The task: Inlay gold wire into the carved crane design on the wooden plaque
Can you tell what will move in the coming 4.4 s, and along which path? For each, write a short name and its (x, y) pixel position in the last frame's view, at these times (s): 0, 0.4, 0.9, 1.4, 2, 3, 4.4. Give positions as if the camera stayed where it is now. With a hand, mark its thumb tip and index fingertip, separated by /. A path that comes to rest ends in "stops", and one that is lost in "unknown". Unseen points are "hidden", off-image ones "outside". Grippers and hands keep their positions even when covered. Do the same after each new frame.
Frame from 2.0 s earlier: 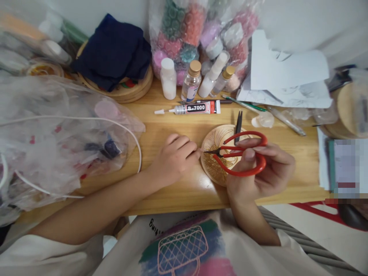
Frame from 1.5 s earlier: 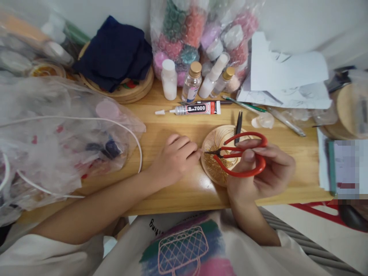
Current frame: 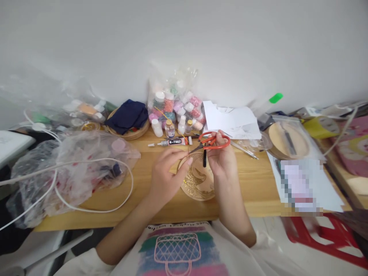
red-handled scissors: (209, 143) (210, 146) (207, 145) (198, 145) (199, 143) (206, 133) (247, 144)
left hand: (190, 159)/(192, 157) (193, 159)/(193, 153) (199, 167)/(192, 145) (213, 159)/(192, 130) (212, 141)/(196, 131) (199, 122)/(202, 132) (211, 140)/(222, 154)
right hand: (215, 130)/(219, 133) (218, 133)/(221, 136) (213, 133)/(216, 136) (205, 135)/(207, 138) (208, 135)/(208, 138) (203, 141)/(199, 138) (246, 136)/(241, 135)

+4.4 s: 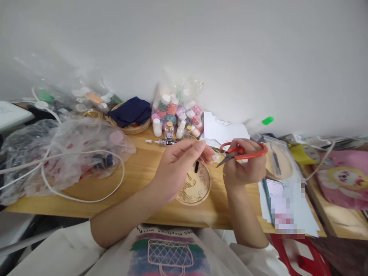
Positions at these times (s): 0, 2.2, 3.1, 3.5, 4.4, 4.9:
red-handled scissors: (237, 153) (212, 153) (239, 159) (247, 159) (231, 143) (249, 153)
thin gold wire strand: hidden hidden hidden hidden (195, 136) (211, 138)
left hand: (206, 141)/(214, 155) (182, 132)/(183, 134) (200, 167)/(201, 170) (210, 163)/(208, 168) (203, 107)/(196, 117) (211, 121)/(209, 100)
right hand: (237, 146)/(232, 144) (196, 148)/(220, 163) (229, 152)/(226, 162) (239, 150)/(233, 160) (190, 145)/(192, 154) (206, 168)/(206, 176)

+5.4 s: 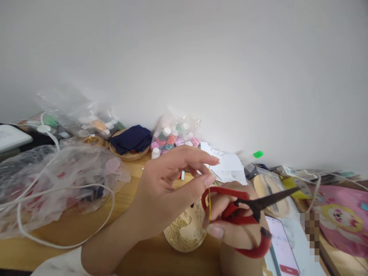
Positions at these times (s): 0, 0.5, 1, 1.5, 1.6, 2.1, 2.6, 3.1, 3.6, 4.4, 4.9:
red-handled scissors: (244, 213) (236, 210) (230, 208) (230, 209) (230, 209) (233, 209) (231, 209) (231, 208) (227, 204) (223, 199) (224, 200)
thin gold wire strand: (209, 199) (193, 202) (192, 208) (189, 215) (189, 215) (185, 215) (182, 217) (175, 220) (199, 184) (195, 181) (196, 181)
left hand: (211, 174)/(220, 166) (209, 179)/(215, 166) (207, 186)/(216, 171) (206, 189)/(219, 175) (206, 189)/(219, 176) (207, 187)/(219, 177) (203, 186)/(220, 182) (201, 186)/(221, 185) (199, 187)/(220, 186) (199, 183)/(214, 180) (201, 183)/(215, 180)
right hand: (205, 229)/(203, 233) (223, 220)/(221, 219) (212, 211)/(228, 217) (210, 211)/(228, 219) (209, 211)/(228, 219) (211, 211)/(230, 218) (209, 210)/(231, 217) (209, 209)/(230, 218) (207, 207)/(226, 214) (202, 199)/(228, 204) (204, 205)/(226, 209)

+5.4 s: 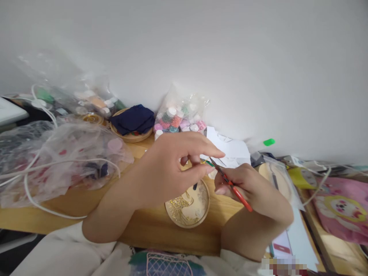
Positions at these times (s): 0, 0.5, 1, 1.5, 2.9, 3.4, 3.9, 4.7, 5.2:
red-handled scissors: (231, 185) (209, 174) (208, 171) (233, 163) (230, 205) stops
B-7000 glue tube: hidden (177, 159) (177, 159) (177, 159) (177, 159) (161, 157) (169, 168) (193, 170) (195, 171)
small white glue cap: hidden hidden hidden hidden hidden (148, 151) (155, 154) (168, 160) (170, 163)
thin gold wire strand: (203, 162) (161, 181) (159, 182) (159, 178) hidden (149, 169) stops
left hand: (207, 163)/(225, 161) (191, 154)/(202, 153) (189, 153)/(201, 151) (183, 157)/(191, 155) (151, 164)/(161, 164) (139, 154)/(148, 147) (155, 167)/(162, 157) (167, 160)/(171, 157) (172, 167)/(174, 155)
right hand: (212, 188)/(229, 195) (191, 180)/(210, 184) (189, 178)/(202, 185) (220, 158)/(239, 176) (221, 188)/(227, 201) (170, 158)/(167, 155) (172, 174)/(167, 164) (204, 169)/(200, 170) (205, 170)/(201, 171)

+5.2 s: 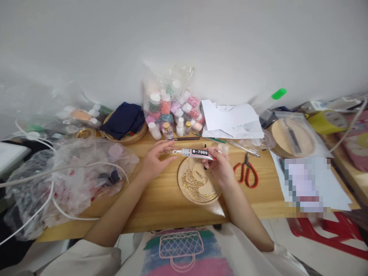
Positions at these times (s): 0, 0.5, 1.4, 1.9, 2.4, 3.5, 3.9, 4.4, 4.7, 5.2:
B-7000 glue tube: (199, 153) (205, 152) (214, 166) (203, 164) (201, 164) stops
left hand: (176, 155)/(174, 143) (171, 154)/(170, 145) (181, 164)/(188, 158) (190, 151)/(192, 153) stops
right hand: (209, 149)/(206, 151) (215, 148)/(212, 149) (219, 145)/(212, 161) (206, 147)/(206, 159) (202, 150)/(203, 158) (202, 152)/(203, 160) (203, 152)/(204, 158) (203, 151)/(206, 158) (204, 151)/(207, 157) (201, 152)/(204, 158)

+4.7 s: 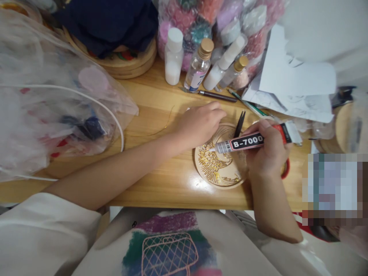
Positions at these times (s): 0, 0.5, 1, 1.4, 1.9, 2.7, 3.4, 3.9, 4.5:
B-7000 glue tube: (249, 141) (244, 141) (244, 139) (247, 139) (252, 139) (244, 143) stops
right hand: (257, 120)/(257, 131) (251, 121)/(250, 132) (254, 120)/(251, 131) (258, 120)/(254, 131) (262, 119)/(256, 131) (251, 122)/(248, 133) (248, 123)/(247, 133) (248, 122)/(247, 131) (250, 122)/(250, 131)

